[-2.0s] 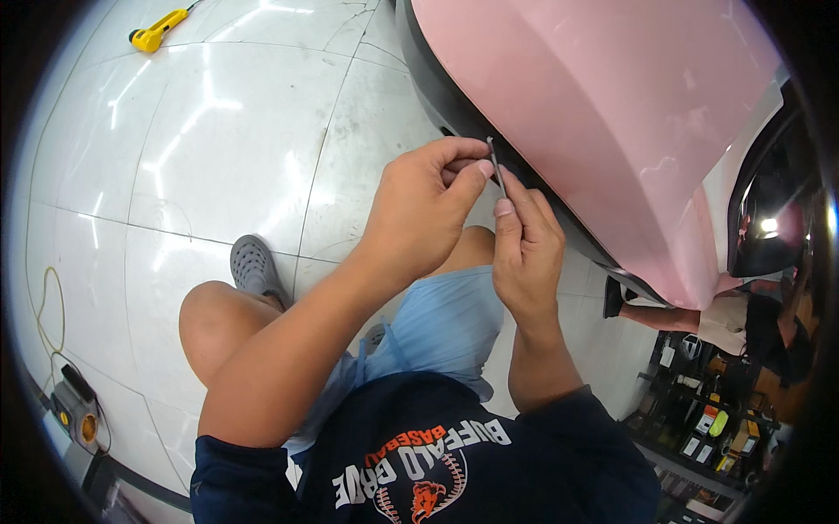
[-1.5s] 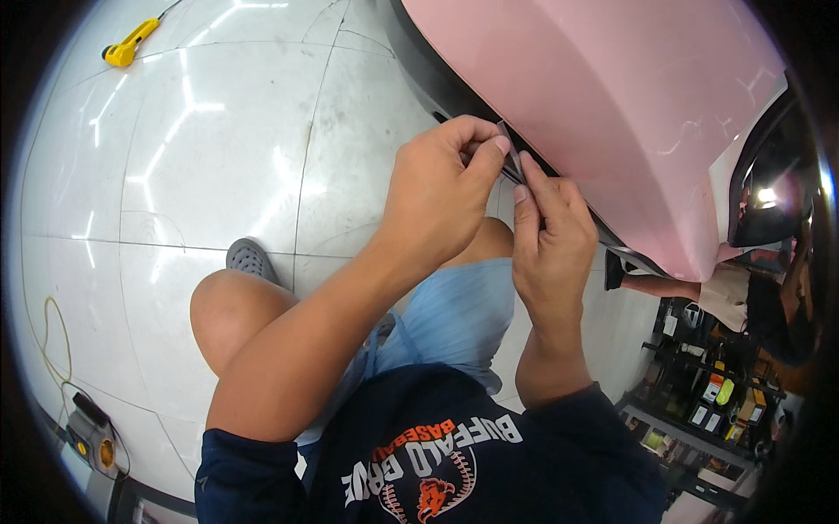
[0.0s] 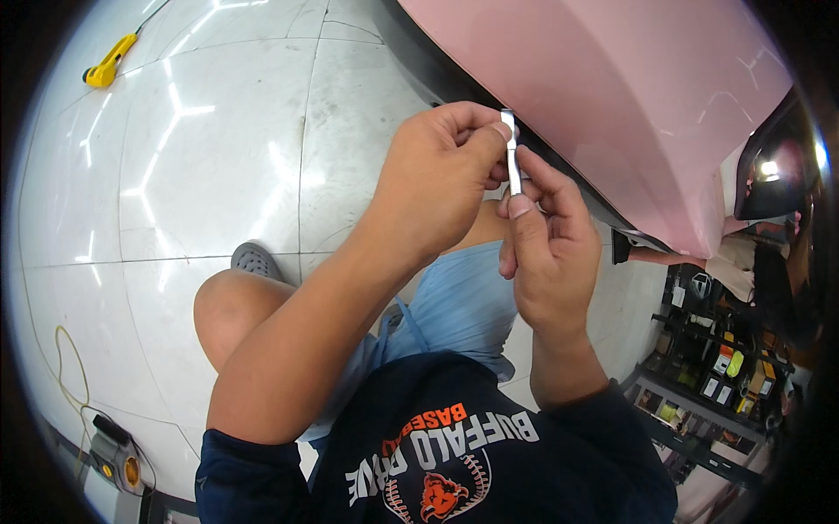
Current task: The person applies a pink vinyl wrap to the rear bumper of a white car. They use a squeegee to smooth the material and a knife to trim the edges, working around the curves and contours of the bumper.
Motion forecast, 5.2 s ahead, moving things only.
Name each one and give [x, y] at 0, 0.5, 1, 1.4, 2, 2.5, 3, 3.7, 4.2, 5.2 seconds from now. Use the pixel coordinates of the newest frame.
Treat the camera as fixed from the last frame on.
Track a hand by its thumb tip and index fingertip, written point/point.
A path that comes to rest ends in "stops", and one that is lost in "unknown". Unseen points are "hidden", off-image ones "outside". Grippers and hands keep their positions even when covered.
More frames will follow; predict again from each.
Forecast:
metal tweezers: [514, 177] [516, 186] [509, 174] [516, 185] [509, 176] [516, 170] [511, 177] [524, 233] [488, 164] [490, 151]
left hand: [513, 124]/[519, 137] [499, 123]/[505, 135] [505, 119]/[514, 130] [500, 125]/[505, 132] [507, 122]/[512, 127] [514, 123]/[519, 123] [512, 129]/[517, 133] [495, 156]/[497, 165] [481, 136]/[477, 120] [479, 141]/[499, 110]
right hand: [525, 201]/[522, 156] [525, 183]/[512, 152] [513, 182]/[514, 146] [520, 184]/[512, 150] [513, 185]/[511, 149] [509, 193]/[519, 147] [513, 184]/[510, 143] [521, 232]/[507, 195] [492, 187]/[470, 178] [497, 164]/[473, 159]

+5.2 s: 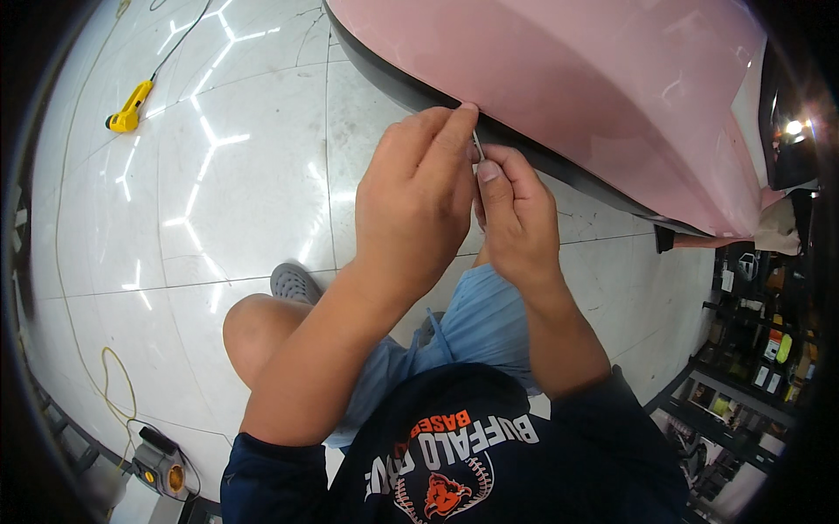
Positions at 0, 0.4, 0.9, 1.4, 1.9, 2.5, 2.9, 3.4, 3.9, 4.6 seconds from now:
metal tweezers: [480, 151] [477, 145] [478, 141] [470, 138] [494, 176] hidden hidden hidden hidden hidden
pink vinyl wrap sheet: [544, 72] [544, 72] [544, 72] [546, 65] [526, 43] [523, 11] outside outside outside outside
left hand: [458, 143]/[469, 108] [444, 141]/[468, 103] [442, 146]/[462, 111] [461, 120]/[456, 115] [453, 101]/[454, 114] [440, 99]/[443, 118] [426, 96]/[442, 116] [434, 83]/[446, 117] [422, 85]/[425, 118] [422, 97]/[433, 116]
right hand: [488, 164]/[465, 162] [481, 156]/[470, 153] [487, 154]/[482, 141] [477, 158]/[473, 145] [517, 194]/[512, 180] unknown

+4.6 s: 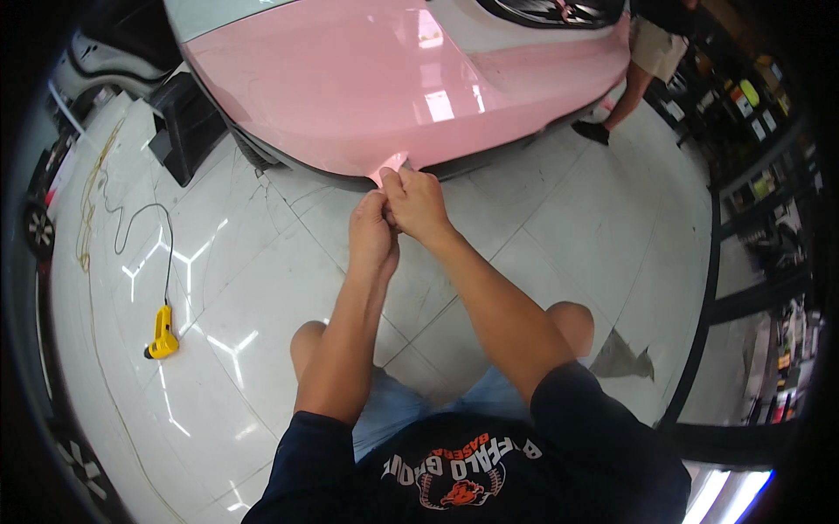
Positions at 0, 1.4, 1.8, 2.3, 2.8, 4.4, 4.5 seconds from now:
pink vinyl wrap sheet: [367, 92] [365, 86] [343, 88] [355, 87] [353, 91] [386, 106] [388, 106]
left hand: [384, 190]/[394, 194] [325, 188]/[344, 193] [345, 185]/[348, 218] [381, 228]/[386, 223] [433, 170]/[417, 179] [435, 182]/[436, 198] [439, 183]/[440, 200]
right hand: [384, 171]/[393, 191] [336, 185]/[345, 209] [369, 135]/[380, 157] [357, 165]/[368, 182] [416, 254]/[408, 253] [431, 169]/[413, 180] [434, 171]/[417, 182]

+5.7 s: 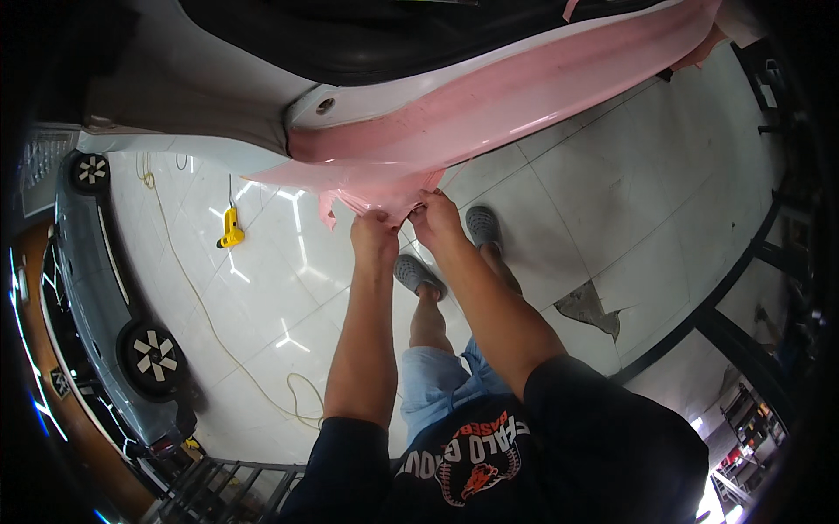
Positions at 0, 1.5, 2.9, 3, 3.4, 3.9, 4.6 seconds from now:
pink vinyl wrap sheet: [374, 173] [393, 168] [414, 163] [418, 161] [417, 170] [427, 158] [415, 159]
left hand: [380, 213]/[380, 202] [417, 189]/[421, 178] [436, 194]/[437, 183] [440, 191]/[444, 180] [462, 179]/[467, 170] [459, 196]/[460, 187] [461, 171]/[465, 164]
right hand: [422, 189]/[417, 182] [460, 164]/[452, 165] [478, 170]/[471, 162] [487, 169]/[476, 164] [492, 152]/[483, 151] [503, 169]/[498, 166] [490, 153]/[488, 163]

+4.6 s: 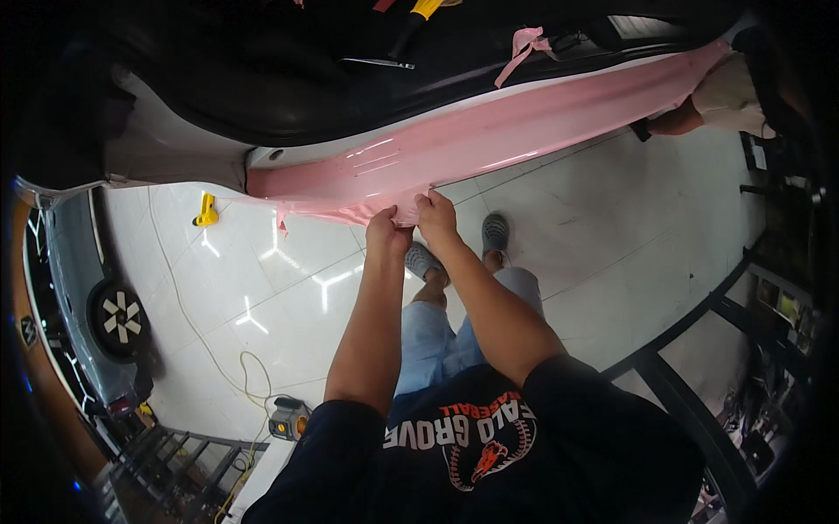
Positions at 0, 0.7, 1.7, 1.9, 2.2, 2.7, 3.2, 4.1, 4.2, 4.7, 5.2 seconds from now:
pink vinyl wrap sheet: [357, 190] [353, 197] [349, 193] [347, 195] [344, 194] [342, 191] [344, 195] [315, 209] [309, 214] [285, 244] [313, 241]
left hand: [395, 205]/[401, 197] [382, 212]/[388, 213] [360, 212]/[364, 216] [348, 218]/[357, 216] [341, 217]/[348, 220] [337, 219]/[344, 222] [334, 223]/[351, 215] [321, 261]/[323, 267] [315, 265]/[317, 272] [281, 295]/[293, 300] [297, 305]/[313, 302]
right hand: [418, 195]/[418, 201] [402, 197]/[406, 206] [395, 173]/[403, 184] [388, 181]/[392, 187] [392, 175]/[389, 191] [387, 160]/[392, 166] [389, 164]/[390, 171] [353, 224]/[351, 210] [345, 230]/[345, 221] [328, 265]/[335, 253] [311, 188]/[326, 185]

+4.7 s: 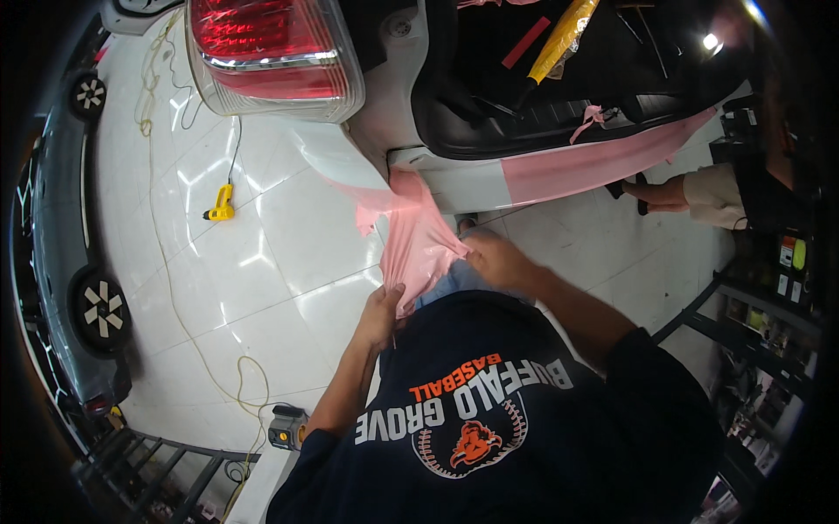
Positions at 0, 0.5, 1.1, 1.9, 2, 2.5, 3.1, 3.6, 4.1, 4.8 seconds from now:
pink vinyl wrap sheet: [414, 236] [417, 239] [416, 240] [406, 248] [403, 248] [403, 236] [389, 208] [385, 207] [384, 207] [376, 215]
left hand: [402, 283]/[408, 289] [415, 292]/[422, 292] [429, 287]/[434, 291] [400, 307]/[407, 313] [403, 309]/[407, 311] [405, 261]/[373, 240] [430, 220]/[423, 223] [429, 232]/[423, 234] [436, 246]/[419, 241] [391, 264]/[385, 265]
right hand: [465, 255]/[466, 246] [408, 193]/[416, 193] [418, 208]/[421, 210] [412, 181]/[416, 191] [401, 182]/[410, 190] [415, 185]/[409, 182] [404, 184]/[415, 176] [412, 191]/[413, 190] [412, 194]/[411, 192] [403, 218]/[408, 221]

